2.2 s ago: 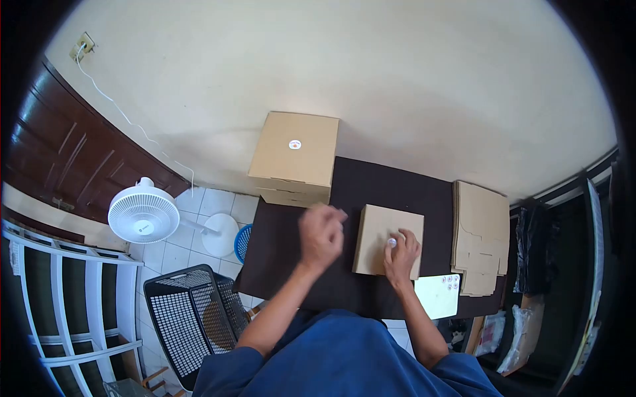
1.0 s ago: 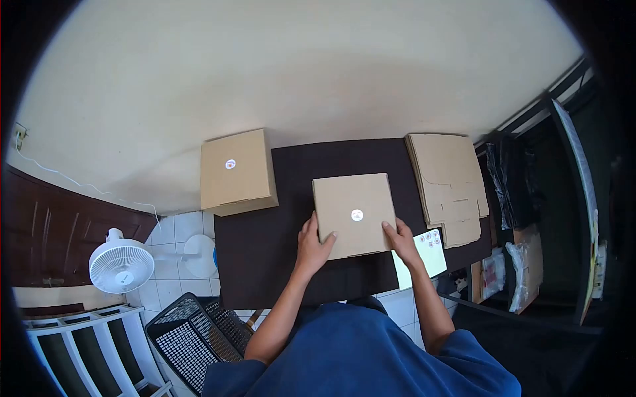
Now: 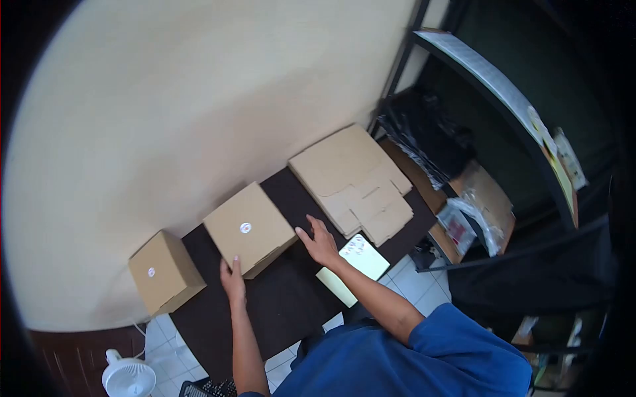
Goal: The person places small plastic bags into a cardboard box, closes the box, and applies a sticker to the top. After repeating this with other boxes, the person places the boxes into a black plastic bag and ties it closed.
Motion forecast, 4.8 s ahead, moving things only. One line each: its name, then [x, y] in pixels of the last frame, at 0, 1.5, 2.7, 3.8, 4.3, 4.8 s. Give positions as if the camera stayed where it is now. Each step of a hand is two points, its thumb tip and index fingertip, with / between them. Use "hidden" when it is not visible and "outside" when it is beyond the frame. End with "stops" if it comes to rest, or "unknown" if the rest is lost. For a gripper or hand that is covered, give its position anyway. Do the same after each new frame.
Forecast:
black plastic bag: hidden [402, 159] [240, 321] [236, 293] [249, 320] [186, 356]
left hand: [235, 259]/[226, 255] [400, 165]/[392, 162] [184, 329]/[188, 327] [186, 336]/[178, 332] [208, 314]/[207, 310] [124, 370]/[119, 360]
right hand: [298, 230]/[311, 216] [429, 200]/[430, 192] [297, 253]/[296, 247] [307, 218]/[307, 211] [239, 274]/[235, 260] [212, 293]/[203, 278]

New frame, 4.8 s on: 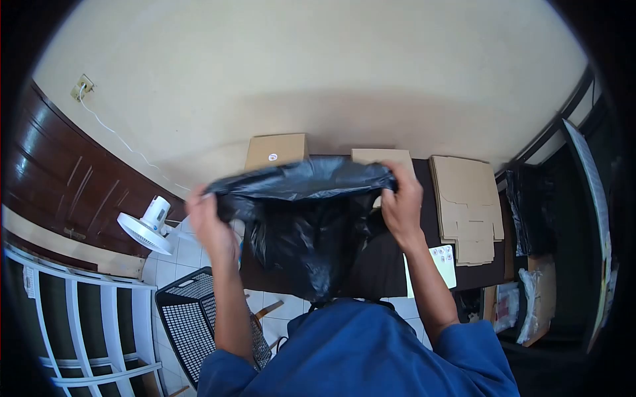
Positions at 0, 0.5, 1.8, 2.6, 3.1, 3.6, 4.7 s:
cardboard box with round sticker: [384, 162] [384, 162] [384, 162] [384, 180] [400, 178] [390, 259] [337, 227]
black plastic bag: [303, 220] [301, 237] [353, 250] [363, 255] [361, 254] [341, 209] [325, 221]
left hand: [207, 195]/[210, 184] [261, 250]/[267, 254] [284, 256]/[291, 247] [317, 253]/[302, 220] [304, 270]/[304, 263] [324, 202]/[334, 200] [331, 306]/[347, 301]
right hand: [379, 184]/[378, 169] [385, 234]/[378, 231] [374, 257]/[371, 252] [403, 189]/[415, 191] [425, 191]/[421, 192] [430, 253]/[418, 253] [356, 247]/[359, 229]

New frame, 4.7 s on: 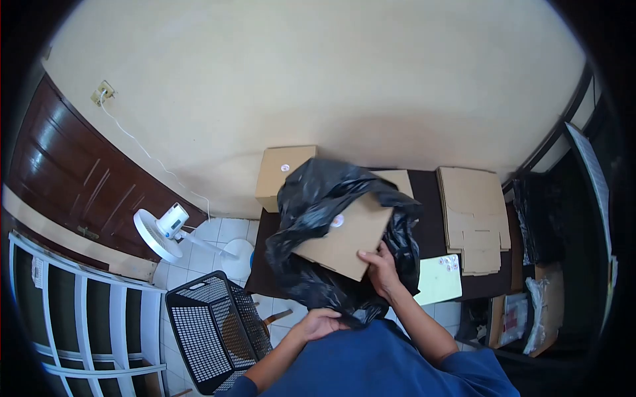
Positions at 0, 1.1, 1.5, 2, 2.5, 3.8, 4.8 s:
cardboard box with round sticker: [343, 232] [322, 249] [326, 256] [329, 261] [333, 257] [340, 271] [347, 266]
black plastic bag: [333, 228] [332, 247] [324, 241] [327, 250] [333, 254] [343, 262] [344, 248]
left hand: [336, 309]/[352, 306] [262, 246]/[261, 220] [300, 254]/[308, 250] [313, 272]/[304, 236] [310, 232]/[306, 228] [290, 243]/[292, 245] [327, 238]/[328, 229]
right hand: [361, 252]/[365, 236] [419, 233]/[422, 213] [352, 257]/[351, 252] [365, 294]/[358, 263] [356, 237]/[358, 224] [369, 268]/[371, 256] [373, 276]/[368, 254]

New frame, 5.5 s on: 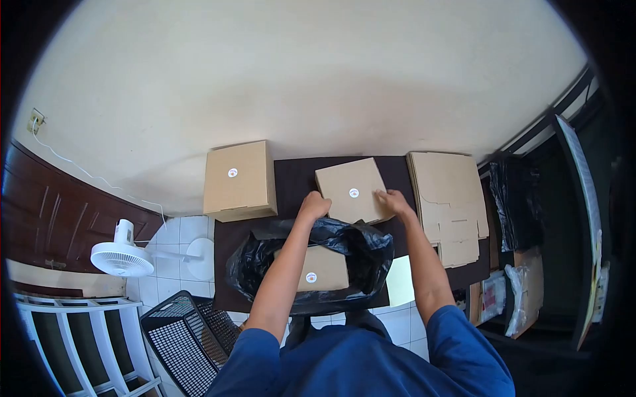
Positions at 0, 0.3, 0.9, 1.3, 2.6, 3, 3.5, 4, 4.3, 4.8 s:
cardboard box with round sticker: [353, 194] [358, 176] [321, 294] [310, 254] [305, 262] [305, 267] [305, 267] [308, 281] [303, 281] [278, 287]
black plastic bag: [318, 262] [318, 262] [302, 252] [303, 262] [308, 257] [324, 269] [300, 279] stops
left hand: [329, 202]/[322, 199] [335, 186]/[325, 173] [244, 275]/[217, 262] [248, 289]/[233, 270] [288, 302]/[290, 288] [284, 291]/[270, 267] [273, 273]/[265, 257] [283, 291]/[274, 274] [281, 290]/[275, 277] [213, 203]/[208, 200]
right hand: [375, 192]/[380, 194] [389, 182]/[388, 178] [363, 286]/[358, 267] [347, 261]/[355, 252] [322, 296]/[330, 275] [410, 258]/[408, 245] [341, 267]/[354, 245] [344, 283]/[355, 261] [344, 279]/[351, 260] [262, 189]/[279, 186]

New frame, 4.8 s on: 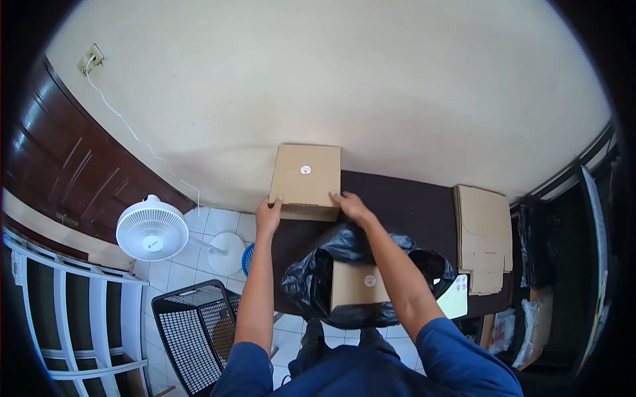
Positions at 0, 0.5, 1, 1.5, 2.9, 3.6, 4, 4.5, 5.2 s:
cardboard box with round sticker: [306, 175] [421, 201] [418, 306] [386, 276] [411, 281] stops
black plastic bag: [360, 277] [360, 277] [348, 276] [387, 280] [384, 284] [410, 302] [416, 287] [398, 270] [407, 274]
left hand: [277, 196]/[271, 193] [350, 266]/[352, 250] [359, 231]/[357, 229] [358, 273]/[356, 256] [330, 281]/[318, 259] [280, 268]/[288, 256] [302, 252]/[291, 209] [329, 287]/[315, 240] [342, 275]/[337, 230]
right hand: [330, 192]/[342, 194] [466, 230]/[462, 210] [460, 310]/[453, 292] [410, 295]/[418, 277] [430, 276]/[446, 258] [512, 267]/[511, 241] [527, 243]/[521, 217] [437, 287]/[440, 277] [351, 284]/[347, 269]

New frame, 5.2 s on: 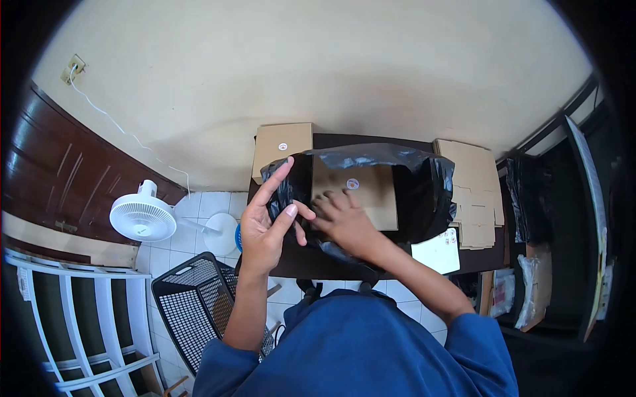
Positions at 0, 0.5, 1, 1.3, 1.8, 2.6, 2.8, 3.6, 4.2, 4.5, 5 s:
black plastic bag: [360, 201] [350, 205] [349, 209] [351, 204] [344, 208] [353, 191] [354, 195] [359, 194] [359, 186] [359, 191] [358, 196]
left hand: [296, 206]/[287, 166] [265, 202]/[261, 170] [336, 266]/[331, 271] [325, 271]/[325, 278] [326, 279]/[323, 290] [312, 193]/[317, 195] [313, 200]/[313, 204] [252, 174]/[264, 177] [275, 166]/[272, 145] [232, 158]/[237, 158] [265, 166]/[260, 165]
right hand: [323, 231]/[317, 216] [321, 256]/[307, 246] [341, 262]/[342, 259] [341, 249]/[341, 244] [343, 246]/[343, 239] [391, 210]/[392, 205] [399, 202]/[403, 200] [473, 169]/[460, 173] [474, 167]/[454, 150] [473, 169]/[469, 156] [305, 112]/[314, 112]

